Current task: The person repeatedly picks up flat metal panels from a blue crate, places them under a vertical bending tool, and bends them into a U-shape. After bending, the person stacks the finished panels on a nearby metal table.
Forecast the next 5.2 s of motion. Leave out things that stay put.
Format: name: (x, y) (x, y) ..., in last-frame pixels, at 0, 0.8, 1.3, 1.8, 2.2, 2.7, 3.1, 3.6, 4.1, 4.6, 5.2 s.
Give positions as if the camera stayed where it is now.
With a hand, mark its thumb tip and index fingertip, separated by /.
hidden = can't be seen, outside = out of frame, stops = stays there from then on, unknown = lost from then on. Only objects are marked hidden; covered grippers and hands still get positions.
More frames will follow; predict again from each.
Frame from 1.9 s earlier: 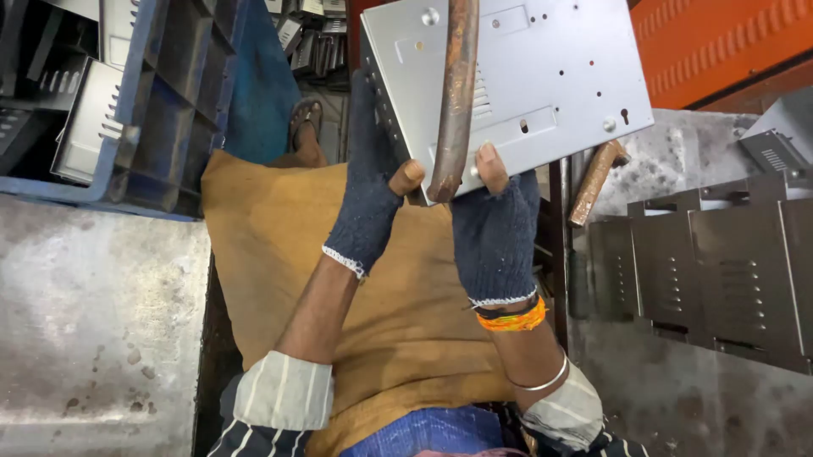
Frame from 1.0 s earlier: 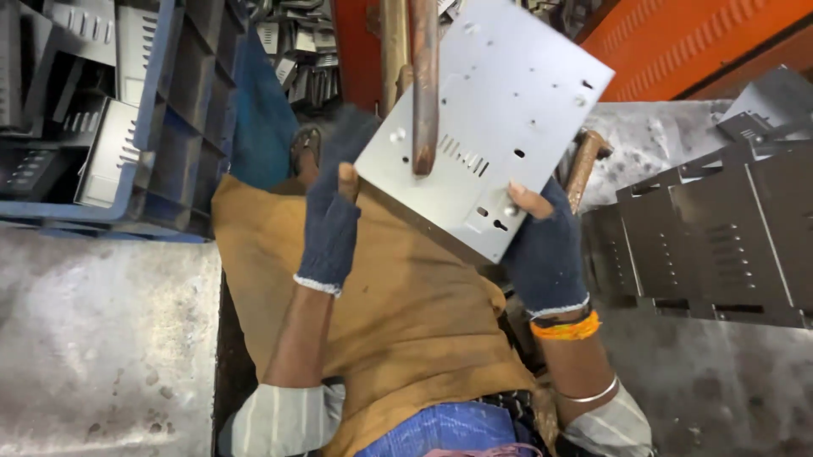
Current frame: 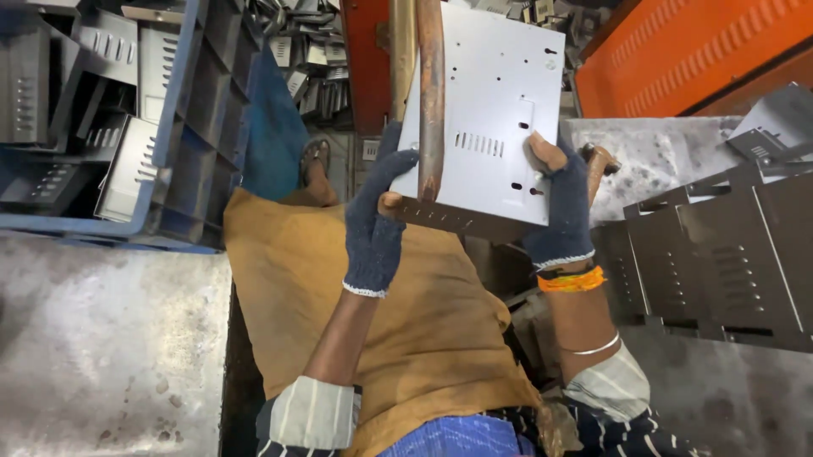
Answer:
grey sheet-metal chassis with louvered ends: (483, 124) (495, 110) (474, 94) (473, 88) (440, 99) (401, 104) (416, 102) (427, 226) (498, 183) (500, 180) (502, 158)
left hand: (396, 199)/(408, 162) (393, 202)/(407, 172) (444, 219)/(409, 161) (430, 218)/(400, 160) (390, 218)/(361, 166) (340, 218)/(317, 176) (350, 206)/(331, 173) (400, 192)/(356, 160) (421, 212)/(389, 128) (419, 218)/(394, 125) (418, 195)/(399, 112)
right hand: (541, 141)/(524, 131) (540, 148)/(529, 116) (534, 122)/(515, 91) (533, 115)/(511, 90) (497, 128)/(491, 92) (464, 127)/(450, 99) (488, 133)/(474, 115) (478, 185)/(487, 159) (462, 147)/(483, 176) (463, 154)/(491, 182) (457, 136)/(478, 165)

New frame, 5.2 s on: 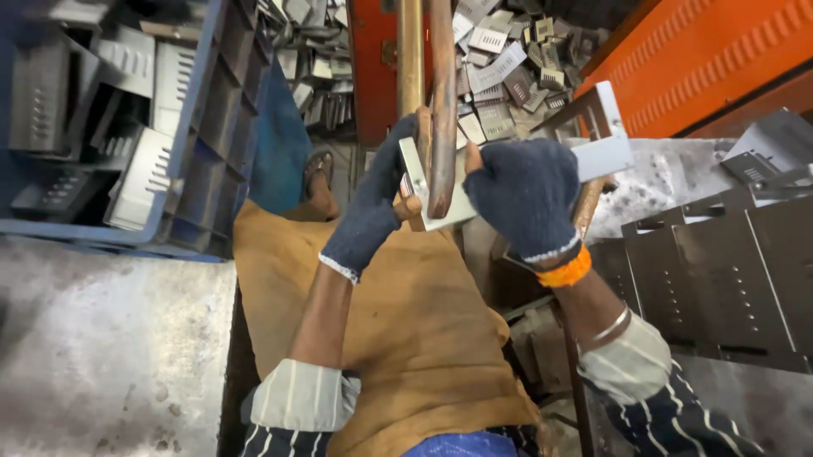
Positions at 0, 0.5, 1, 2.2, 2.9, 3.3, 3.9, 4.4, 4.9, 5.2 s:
grey sheet-metal chassis with louvered ends: (508, 171) (503, 233) (382, 265) (374, 233) (377, 232) (443, 229) (447, 232) (406, 269) (339, 184) (327, 161)
wooden-handled hammer: (589, 203) (589, 203) (589, 203) (593, 194) (534, 350) (489, 340) (504, 304) (598, 170) (580, 192) (580, 192)
left hand: (425, 206)/(407, 124) (348, 231)/(392, 168) (317, 246)/(344, 219) (240, 247)/(264, 232) (306, 256)/(328, 244) (364, 243)/(376, 260) (382, 235)/(384, 267) (407, 255)/(394, 284) (398, 172)/(373, 190) (394, 161)/(364, 171)
right hand: (464, 149)/(484, 178) (468, 207)/(496, 241) (472, 239)/(459, 250) (567, 214)/(575, 196) (475, 331)/(496, 311) (453, 343)/(475, 315) (480, 309)/(501, 286) (585, 179)/(608, 170) (470, 212)/(469, 171) (427, 218)/(456, 147)

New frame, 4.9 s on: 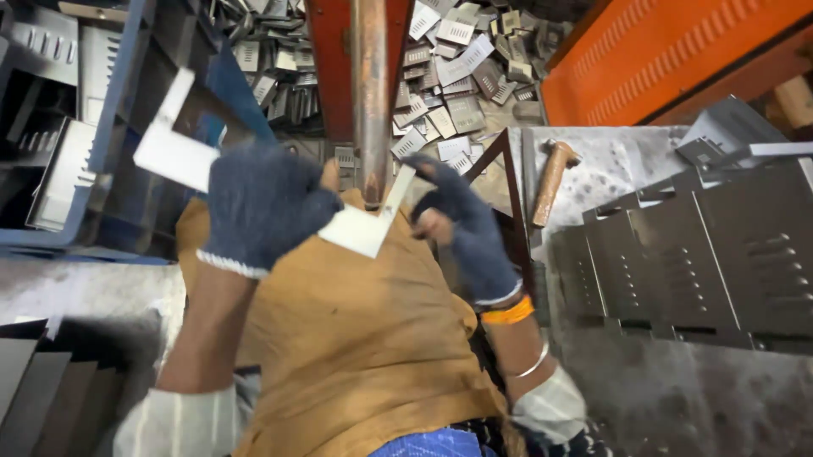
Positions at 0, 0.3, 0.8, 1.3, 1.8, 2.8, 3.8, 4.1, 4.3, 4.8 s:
grey sheet-metal chassis with louvered ends: (273, 184) (257, 159) (269, 148) (279, 158) (303, 139) (540, 326) hidden hidden hidden hidden
left hand: (339, 169)/(313, 190) (334, 156)/(303, 169) (337, 180)/(315, 167) (335, 183)/(317, 174) (363, 155)/(341, 149) (608, 394)/(590, 382) (432, 323)/(475, 289) (146, 374)/(129, 355) outside (58, 422)/outside
right hand: (423, 211)/(422, 165) (376, 218)/(405, 139) (383, 218)/(407, 144) (376, 230)/(401, 156) (452, 169)/(424, 127) (757, 235)/(692, 258) (490, 248)/(497, 245) (246, 375)/(245, 371) outside/(198, 445) (218, 408)/(222, 398)

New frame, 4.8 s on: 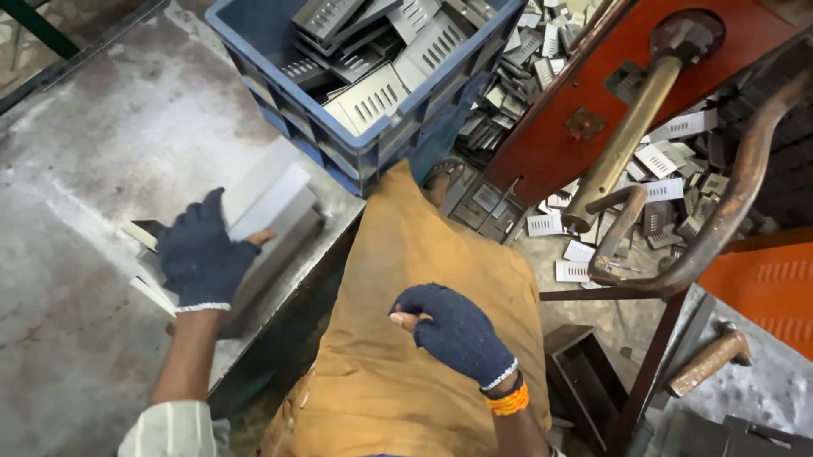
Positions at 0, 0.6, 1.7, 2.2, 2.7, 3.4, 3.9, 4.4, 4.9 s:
grey perforated sheet-metal chassis: (229, 222) hidden (698, 177) outside (741, 300) (746, 303) (800, 264) (796, 259) (785, 261)
small louvered metal end panel: hidden hidden (378, 47) (445, 162) (529, 265) (563, 271) (621, 226) (630, 209) (616, 213)
left hand: (273, 234)/(216, 189) (226, 243)/(272, 209) (365, 46)/(356, 37) (441, 153)/(489, 139) (522, 237)/(542, 270) (565, 240)/(578, 253) (647, 283)/(607, 191) (646, 267)/(614, 180) (635, 266)/(605, 184)
right hand: (397, 320)/(401, 315) (342, 261)/(344, 205) (527, 337)/(553, 320) outside (669, 339)/(681, 321) (653, 341)/(671, 325) (699, 302)/(704, 279) (724, 293)/(736, 269) (720, 290)/(718, 265)

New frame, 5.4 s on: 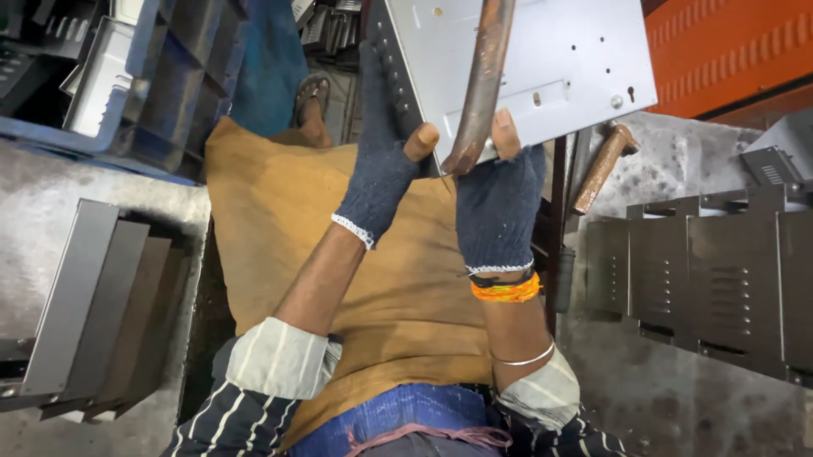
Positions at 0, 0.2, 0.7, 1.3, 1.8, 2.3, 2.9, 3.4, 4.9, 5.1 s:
grey perforated sheet-metal chassis: (523, 63) (527, 62) (526, 57) (514, 108) (516, 129) (546, 155) (540, 130) (548, 97) (540, 54) (533, 56)
small louvered metal end panel: (399, 83) (401, 83) (399, 78) (432, 161) (460, 232) (454, 246) (476, 240) (485, 208) hidden hidden
left hand: (436, 134)/(369, 48) (436, 139)/(370, 55) (433, 141)/(374, 49) (239, 44)/(271, 19) (396, 182)/(410, 133) (251, 163)/(237, 96) (415, 183)/(428, 136) (421, 155)/(440, 137) (467, 200)/(446, 127) (448, 189)/(419, 120)
right hand: (505, 123)/(507, 93) (507, 121)/(516, 93) (503, 123)/(514, 90) (529, 193)/(530, 141) (562, 180)/(538, 150) (582, 212)/(562, 177) (599, 173)/(570, 145) (584, 135)/(566, 115) (593, 99)/(589, 62) (593, 91)/(583, 56)

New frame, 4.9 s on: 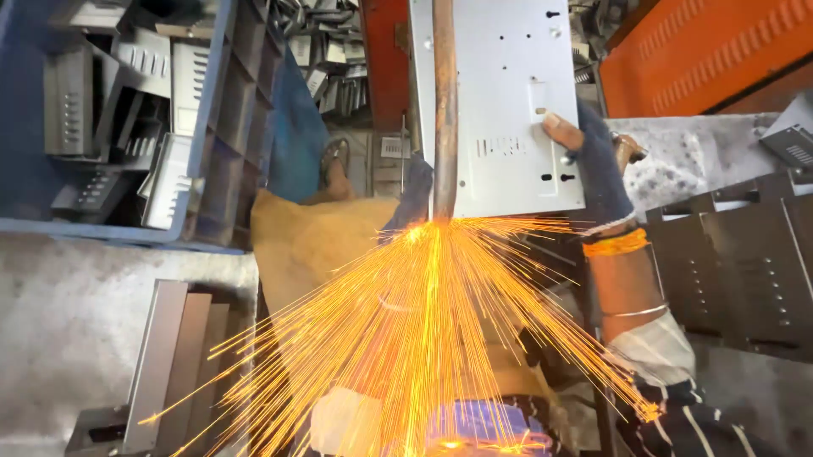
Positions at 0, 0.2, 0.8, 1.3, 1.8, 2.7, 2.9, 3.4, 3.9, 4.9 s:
grey perforated sheet-metal chassis: (498, 102) (493, 104) (432, 123) (425, 110) (460, 218) (458, 264) (462, 257) (468, 256) (466, 256) (502, 219)
small louvered metal end panel: hidden hidden hidden (414, 225) (431, 287) (457, 294) (458, 290) (464, 290) (462, 288) (417, 223)
wooden-handled hammer: (625, 152) (625, 152) (625, 152) (625, 152) (625, 152) (594, 255) (582, 294) (590, 273) (566, 243) (622, 175)
left hand: (460, 231)/(427, 173) (443, 223)/(407, 170) (374, 226)/(361, 185) (355, 210)/(349, 193) (446, 278)/(435, 263) (445, 253)/(452, 250) (448, 249)/(455, 240) (450, 250)/(455, 246) (443, 249)/(452, 243) (429, 235)/(398, 174)
right hand: (552, 129)/(546, 97) (548, 124)/(537, 95) (493, 141)/(488, 107) (480, 143)/(469, 115) (495, 227)/(464, 228) (583, 254)/(572, 250) (540, 280)/(541, 273) (538, 273)/(557, 241) (546, 245)/(555, 217) (492, 183)/(517, 210)

